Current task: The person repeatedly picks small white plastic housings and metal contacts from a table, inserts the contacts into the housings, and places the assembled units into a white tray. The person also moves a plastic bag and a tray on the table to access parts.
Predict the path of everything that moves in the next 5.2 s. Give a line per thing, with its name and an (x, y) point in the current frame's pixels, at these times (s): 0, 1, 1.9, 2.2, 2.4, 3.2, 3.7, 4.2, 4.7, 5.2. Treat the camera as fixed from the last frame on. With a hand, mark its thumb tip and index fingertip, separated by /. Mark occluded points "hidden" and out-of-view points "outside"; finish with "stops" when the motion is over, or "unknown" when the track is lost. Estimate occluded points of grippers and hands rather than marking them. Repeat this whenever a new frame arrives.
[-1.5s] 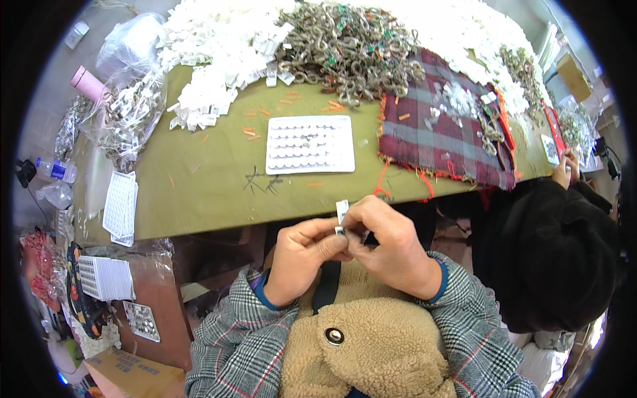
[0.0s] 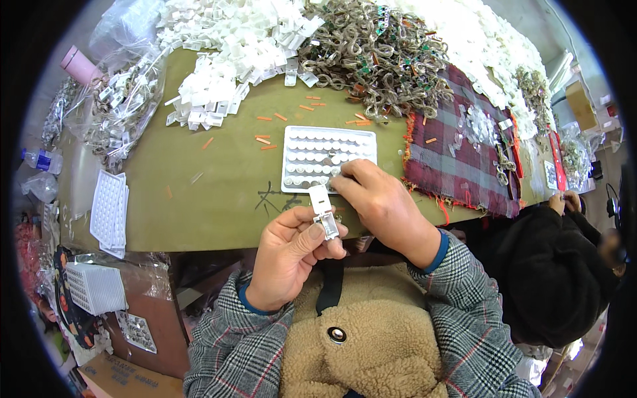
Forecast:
white hinged plastic housing: (323, 212) (354, 239) (356, 254) (366, 257) (360, 262) (329, 222) (317, 215) (342, 238) (330, 231) (325, 217)
coiled wire bundle with contacts: hidden hidden (371, 255) (379, 264) (373, 273) (355, 244) (345, 241) (367, 261) (352, 257) (347, 242)
left hand: (314, 226)/(329, 210) (339, 246)/(354, 237) (353, 266)/(361, 253) (364, 272)/(370, 258) (358, 276)/(364, 262) (326, 234)/(339, 218) (314, 224)/(329, 213) (326, 244)/(351, 233) (317, 236)/(338, 228) (313, 225)/(334, 214)
right hand: (351, 201)/(344, 186) (371, 250)/(369, 236) (422, 314)/(420, 312) (425, 337)/(421, 340) (416, 326)/(418, 329) (391, 176)/(388, 162) (394, 247)/(396, 218) (413, 214)/(414, 206) (426, 153)/(424, 145) (401, 148)/(391, 132)

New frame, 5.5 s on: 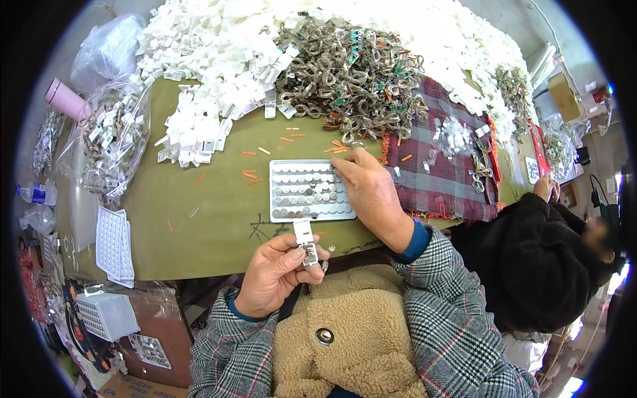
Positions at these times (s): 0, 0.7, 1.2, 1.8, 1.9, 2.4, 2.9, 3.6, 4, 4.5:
white hinged plastic housing: (306, 242) (317, 241) (323, 252) (329, 254) (331, 255) (325, 261) (330, 262) (329, 250) stops
coiled wire bundle with contacts: (325, 261) hidden hidden hidden hidden hidden (348, 264) hidden hidden hidden
left hand: (295, 248)/(314, 235) (310, 254)/(319, 242) (312, 259)/(326, 254) (328, 264)/(333, 255) (324, 262)/(330, 258) (313, 250)/(327, 257) (318, 256)/(330, 248) (315, 251)/(329, 234) (315, 256)/(327, 241) (315, 251)/(327, 239)
right hand: (342, 173)/(337, 160) (330, 255)/(333, 247) (333, 263)/(329, 252) (324, 245)/(325, 249) (325, 253)/(325, 238) (333, 273)/(341, 264) (410, 187)/(411, 181) (346, 245)/(347, 239) (341, 254)/(343, 250) (340, 250)/(340, 246)

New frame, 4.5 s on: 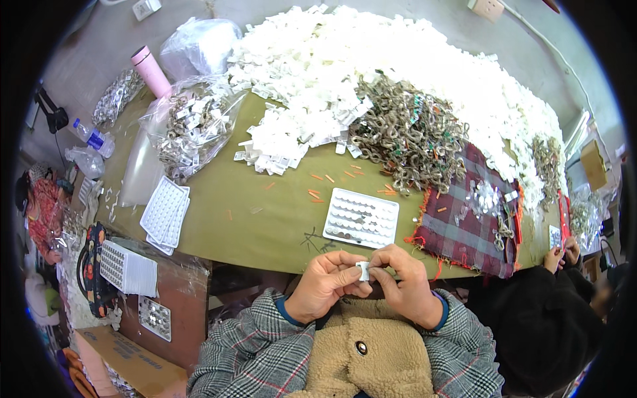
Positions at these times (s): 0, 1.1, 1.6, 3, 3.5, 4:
white hinged plastic housing: hidden (312, 206) (321, 243) (363, 268) (347, 247) (356, 258)
white hinged plastic housing: hidden (284, 236) (312, 251) (349, 272) (338, 255) (342, 264)
coiled wire bundle with contacts: hidden hidden hidden (368, 251) (400, 254) (365, 270)
left hand: (353, 267)/(365, 261) (302, 232)/(296, 213) (323, 249)/(329, 244) (367, 276)/(369, 271) (345, 256)/(356, 242) (354, 264)/(363, 257)
right hand: (374, 271)/(375, 267) (315, 202)/(320, 203) (402, 212)/(403, 207) (384, 256)/(381, 243) (403, 245)/(398, 242) (371, 274)/(372, 271)

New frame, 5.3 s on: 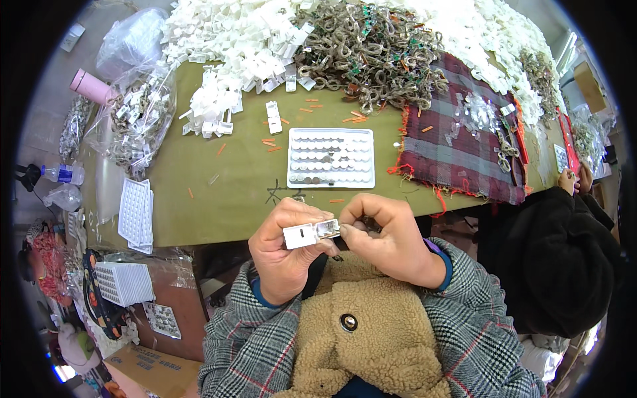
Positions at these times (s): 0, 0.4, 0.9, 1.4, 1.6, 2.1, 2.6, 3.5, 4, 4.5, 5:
white hinged plastic housing: (312, 233) (318, 204) (326, 206) (316, 196) (314, 191) (322, 196) (325, 204) (325, 194) (326, 206) (337, 212) (343, 217)
white hinged plastic housing: hidden (300, 219) (303, 221) (295, 209) (295, 204) (301, 214) (304, 224) (304, 207) (306, 226) (314, 224) hidden
coiled wire bundle with contacts: (335, 251) (335, 256) (344, 226) (336, 209) (336, 203) (341, 205) (345, 203) (352, 201) hidden hidden hidden
left hand: (328, 240)/(321, 224) (306, 213)/(324, 201) (317, 217)/(322, 209) (305, 209)/(311, 199) (305, 203)/(312, 193) (312, 208)/(321, 197) (317, 218)/(324, 207) (318, 205)/(326, 196) (319, 219)/(325, 212) (337, 224)/(340, 221) (323, 207)/(350, 207)
right hand: (340, 232)/(344, 227) (347, 223)/(352, 212) (373, 178)/(369, 170) (365, 172)/(360, 162) (368, 168)/(358, 154) (355, 197)/(352, 187) (339, 219)/(329, 202) (357, 178)/(356, 168) (336, 224)/(333, 212) (360, 193)/(353, 199) (352, 236)/(352, 216)

